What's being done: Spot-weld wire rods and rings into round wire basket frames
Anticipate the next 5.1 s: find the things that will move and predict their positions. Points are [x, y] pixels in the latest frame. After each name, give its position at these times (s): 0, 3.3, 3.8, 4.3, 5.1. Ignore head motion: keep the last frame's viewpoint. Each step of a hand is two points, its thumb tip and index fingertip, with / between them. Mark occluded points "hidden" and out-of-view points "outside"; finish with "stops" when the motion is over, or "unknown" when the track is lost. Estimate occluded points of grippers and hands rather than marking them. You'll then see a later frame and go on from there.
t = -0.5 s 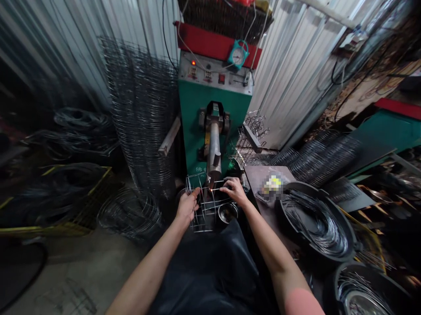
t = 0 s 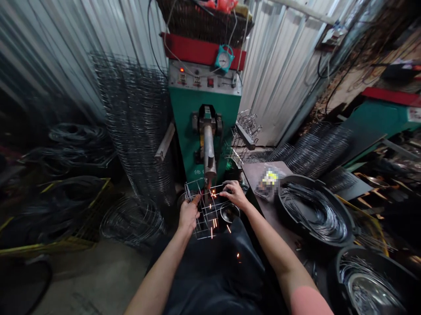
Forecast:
curved wire basket frame with long hoop: [205, 211] hidden hidden [209, 281] [209, 288]

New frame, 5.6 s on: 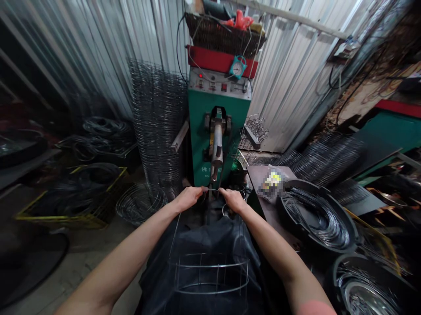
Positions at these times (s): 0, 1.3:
curved wire basket frame with long hoop: [211, 273] [205, 254]
left hand: [201, 193]/[208, 192] [204, 181]/[208, 182]
right hand: [224, 195]/[219, 190] [221, 183]/[220, 183]

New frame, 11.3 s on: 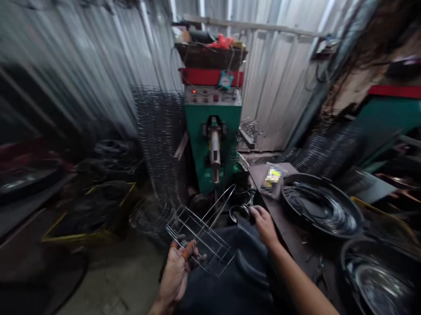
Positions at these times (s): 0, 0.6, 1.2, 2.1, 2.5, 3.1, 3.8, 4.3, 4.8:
curved wire basket frame with long hoop: [200, 241] [203, 222] [200, 216] [201, 211] [202, 213] [203, 213] [205, 223] [201, 224] [197, 224]
left hand: [194, 243]/[183, 236] [201, 227]/[193, 223] [197, 221]/[193, 221] [200, 213]/[192, 214] stops
right hand: [249, 206]/[247, 212] [231, 192]/[232, 198] [222, 187]/[222, 193] [221, 186]/[221, 190] [222, 212]/[219, 216] [219, 209]/[215, 212] [234, 214]/[228, 216] [383, 313]/[384, 311] [391, 299]/[389, 305]

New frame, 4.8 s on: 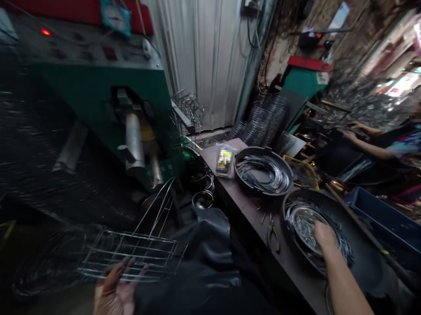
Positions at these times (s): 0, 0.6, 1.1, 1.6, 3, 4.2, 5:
curved wire basket frame with long hoop: [132, 256] [125, 260] [133, 248] [133, 242] [134, 238] outside hidden
small wire piece: hidden [170, 203] [162, 194] [157, 190] hidden hidden hidden
left hand: [123, 266]/[120, 269] [111, 276]/[111, 279] [117, 260]/[120, 258] [115, 253]/[120, 250] [126, 245]/[128, 245] unknown
right hand: [310, 224]/[309, 227] [171, 204]/[174, 209] [161, 192]/[165, 199] [157, 188]/[163, 194] [157, 218]/[157, 222] unknown

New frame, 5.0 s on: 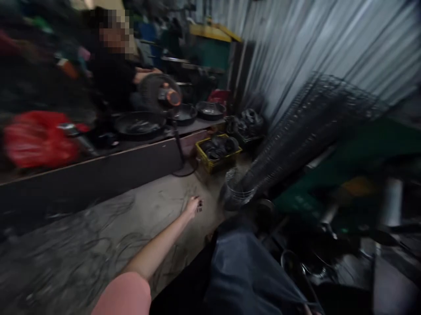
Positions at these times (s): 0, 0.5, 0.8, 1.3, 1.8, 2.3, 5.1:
curved wire basket grid: hidden [244, 185] [273, 203] [292, 283] [317, 309] [310, 312] hidden
left hand: [201, 192]/[203, 193] [250, 187]/[247, 185] [263, 187]/[260, 183] [289, 232]/[284, 218] [320, 304]/[304, 262] [316, 310]/[297, 262] unknown

